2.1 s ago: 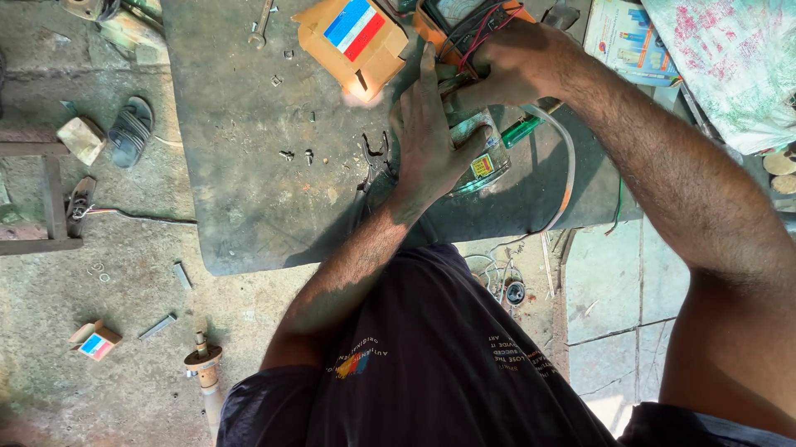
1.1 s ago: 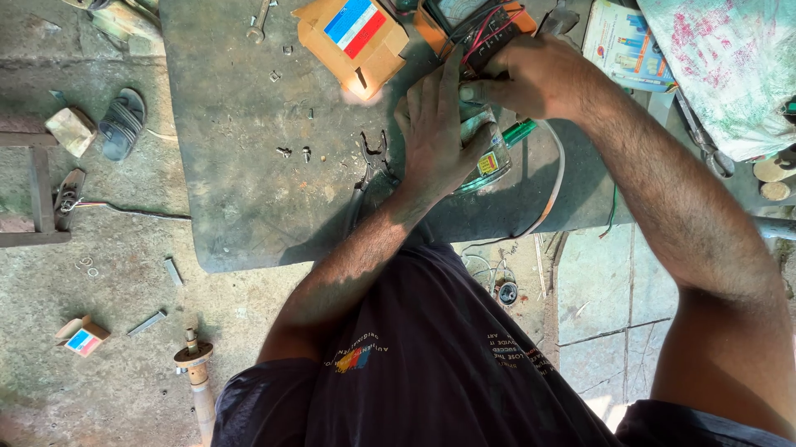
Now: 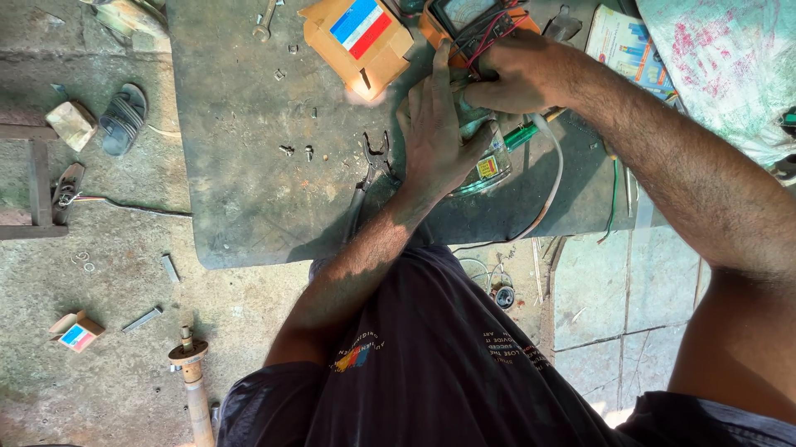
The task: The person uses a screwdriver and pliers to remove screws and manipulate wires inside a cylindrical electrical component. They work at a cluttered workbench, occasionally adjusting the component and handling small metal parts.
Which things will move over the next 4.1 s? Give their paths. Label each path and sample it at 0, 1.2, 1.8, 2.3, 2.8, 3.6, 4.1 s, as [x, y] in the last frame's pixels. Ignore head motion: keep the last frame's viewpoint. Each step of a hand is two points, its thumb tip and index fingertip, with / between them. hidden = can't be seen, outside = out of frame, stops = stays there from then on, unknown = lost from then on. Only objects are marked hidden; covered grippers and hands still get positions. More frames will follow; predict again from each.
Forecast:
flat grey cable: [560, 171] [546, 159] [550, 133] [546, 129] [563, 139] [572, 208] [550, 204]
dark metal cable gland cap: hidden [492, 97] [485, 95] [484, 94] [479, 106] [485, 103] [483, 96]
left hand: [496, 127]/[440, 50] [489, 120]/[480, 77] [489, 125]/[485, 78] [487, 127]/[482, 80] [491, 128]/[484, 86] [493, 131]/[482, 89] [490, 147]/[472, 74]
right hand: [471, 95]/[489, 91] [531, 107]/[517, 128] [538, 118]/[528, 106] [538, 119]/[542, 110] [521, 119]/[516, 102] [499, 123]/[519, 73] [496, 96]/[493, 87]

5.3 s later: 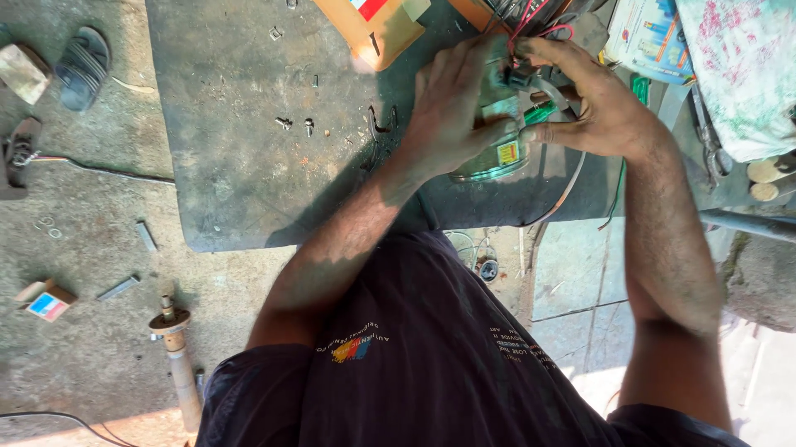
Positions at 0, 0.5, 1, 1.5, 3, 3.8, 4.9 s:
cylindrical metal motor housing: [495, 127] [493, 118] [510, 116] [495, 118] [493, 117] [494, 118] [493, 107]
flat grey cable: [581, 161] [571, 145] [606, 115] [586, 103] [538, 81] [532, 90] [526, 78]
dark metal cable gland cap: [517, 75] [508, 80] [512, 72] [496, 76] [500, 77] [495, 82] [510, 81]
left hand: [510, 131]/[494, 36] [490, 91]/[480, 40] [505, 107]/[515, 38] [488, 118]/[517, 54] [501, 109]/[507, 53] [500, 111]/[509, 55] [493, 104]/[486, 9]
right hand: [527, 137]/[533, 42] [568, 175]/[544, 150] [594, 131]/[591, 95] [545, 106]/[556, 96] [529, 90]/[541, 92] [537, 90]/[557, 96] [529, 85]/[532, 70]

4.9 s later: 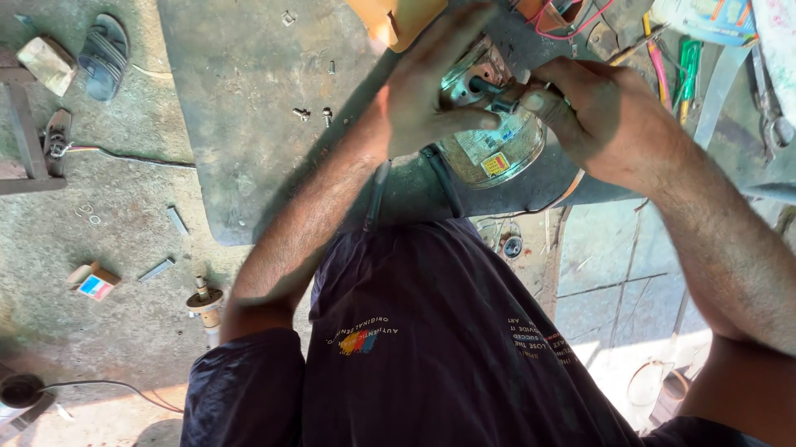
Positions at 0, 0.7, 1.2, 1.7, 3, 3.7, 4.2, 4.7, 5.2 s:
cylindrical metal motor housing: [490, 127] [500, 134] [481, 122] [479, 105] [480, 95] [475, 120] [479, 126] [489, 111] [512, 121]
flat grey cable: [529, 94] [545, 279] [564, 251] [549, 236] [486, 262] [574, 246] [619, 237] [610, 288] [600, 249]
dark metal cable gland cap: [510, 97] [501, 125] [511, 119] [500, 109] hidden [541, 173] [540, 179] [538, 237] [557, 236]
left hand: [490, 122]/[484, 14] [476, 58]/[477, 47] [486, 67]/[475, 56] [519, 19]/[468, 11] [495, 29]/outside [459, 31]/[454, 44] [520, 80]/[497, 71] [570, 176]/[571, 142] [507, 232]/[499, 215]
right hand: [530, 104]/[537, 85] [496, 160]/[484, 105] [496, 147]/[500, 120] [496, 140]/[486, 108] [513, 220]/[501, 184] [521, 230]/[566, 178] [558, 232]/[562, 215] [555, 267]/[549, 254] [558, 257]/[556, 237]

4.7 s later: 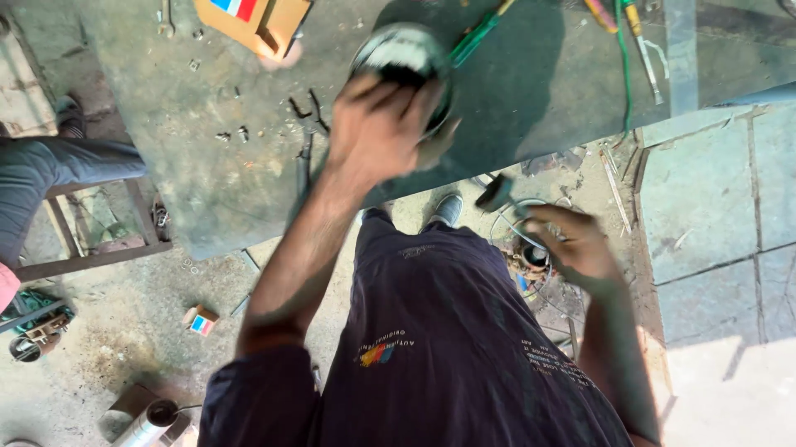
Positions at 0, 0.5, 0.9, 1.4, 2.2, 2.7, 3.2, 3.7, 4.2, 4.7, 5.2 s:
cylindrical metal motor housing: [403, 82] [430, 84] [430, 84] [430, 84] [426, 111] [412, 104] [413, 93] [417, 92] [416, 92] [412, 94] [408, 95]
flat grey cable: [522, 216] [498, 176] [498, 176] [445, 169] [426, 167] [417, 162] [429, 165] stops
dark metal cable gland cap: [494, 192] [498, 183] [498, 183] [459, 183] hidden hidden [438, 182] [438, 182] [438, 182] [438, 182] [448, 191]
left hand: [456, 113]/[435, 78] [407, 183]/[385, 165] [360, 228]/[345, 221] [353, 138]/[332, 115] [417, 91]/[414, 39] [409, 114]/[367, 16] [409, 105]/[372, 11] [408, 108]/[370, 14] [399, 110]/[372, 24] [435, 197]/[416, 172] [445, 177]/[435, 161]
right hand: [533, 224]/[526, 211] [548, 215]/[543, 194] [547, 204]/[554, 199] [459, 182]/[463, 158] [422, 172]/[417, 180] [411, 173]/[409, 171] [437, 160]/[424, 110] [462, 121]/[438, 105] [453, 127]/[433, 107] [448, 126]/[427, 108] [444, 133]/[419, 109]

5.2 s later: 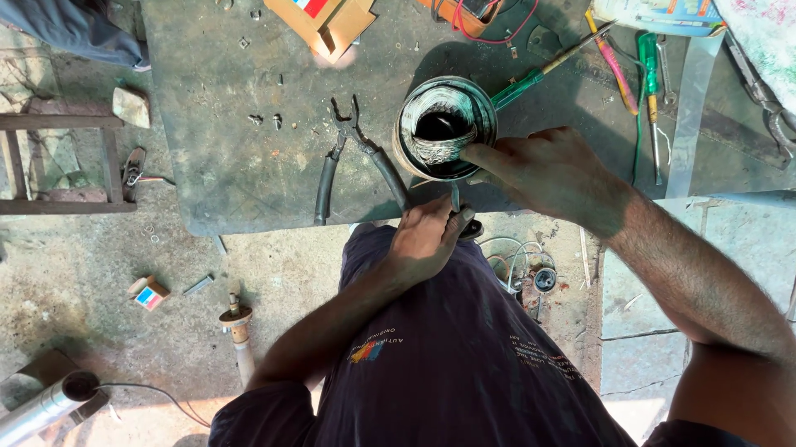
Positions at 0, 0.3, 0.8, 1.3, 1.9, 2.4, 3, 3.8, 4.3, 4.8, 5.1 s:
cylindrical metal motor housing: [445, 128] [446, 129] [449, 130] [434, 129] [439, 129] [445, 132] [434, 124] [429, 130] [436, 123] [445, 134] [439, 129]
flat grey cable: [455, 197] [449, 196] [453, 195] [424, 195] [428, 200] [428, 192] [418, 187] [420, 195] [424, 201] [428, 209] [428, 209]
dark metal cable gland cap: [469, 228] [455, 215] [455, 214] [430, 223] [421, 233] [412, 240] hidden hidden hidden [422, 224] [422, 224]
green-handled screwdriver: [652, 102] [652, 102] [652, 102] [652, 102] [652, 102] [652, 102] [652, 102] [652, 102] [652, 102] [652, 102] [660, 79]
left hand: [468, 214]/[459, 196] [457, 210]/[452, 195] [455, 211]/[448, 193] [436, 205]/[427, 196] [424, 211]/[431, 228] [418, 197]/[430, 216] [415, 200]/[423, 179] [425, 200]/[421, 180] [426, 195]/[405, 165] [431, 186]/[418, 155] [430, 182]/[410, 152]
right hand: [484, 177]/[468, 151] [493, 184]/[475, 154] [503, 163]/[489, 153] [464, 174]/[459, 162] [476, 186]/[453, 166] [475, 187]/[458, 166] [465, 155]/[466, 131] [435, 177]/[440, 164] [456, 173]/[457, 156] [471, 183]/[468, 149] [664, 90]/[696, 54]

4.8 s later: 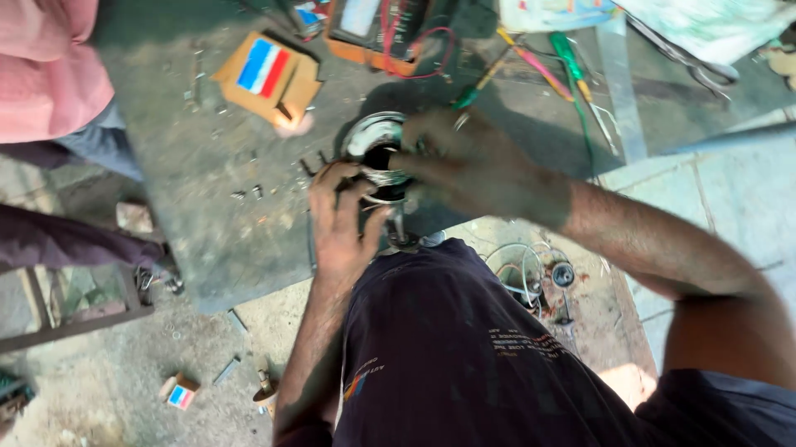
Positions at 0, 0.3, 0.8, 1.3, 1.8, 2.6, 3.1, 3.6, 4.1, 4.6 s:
green-handled screwdriver: [581, 84] [570, 55] [590, 65] [523, 154] [474, 159] [508, 234] [510, 221] [466, 219] [489, 210] [509, 202]
left hand: [392, 206]/[370, 182] [391, 203]/[364, 181] [394, 201]/[364, 176] [404, 201]/[385, 152] [403, 201]/[380, 153] [403, 213]/[370, 158] [392, 210]/[367, 196] [392, 212]/[367, 197] [392, 213]/[366, 201] [395, 214]/[369, 203]
right hand: [423, 192]/[409, 163] [576, 64]/[589, 27] [574, 59]/[585, 44] [546, 151]/[561, 117] [486, 163]/[538, 100] [517, 248]/[575, 249] [518, 246]/[575, 235] [452, 248]/[496, 247] [490, 236]/[546, 229] [524, 217]/[577, 210]

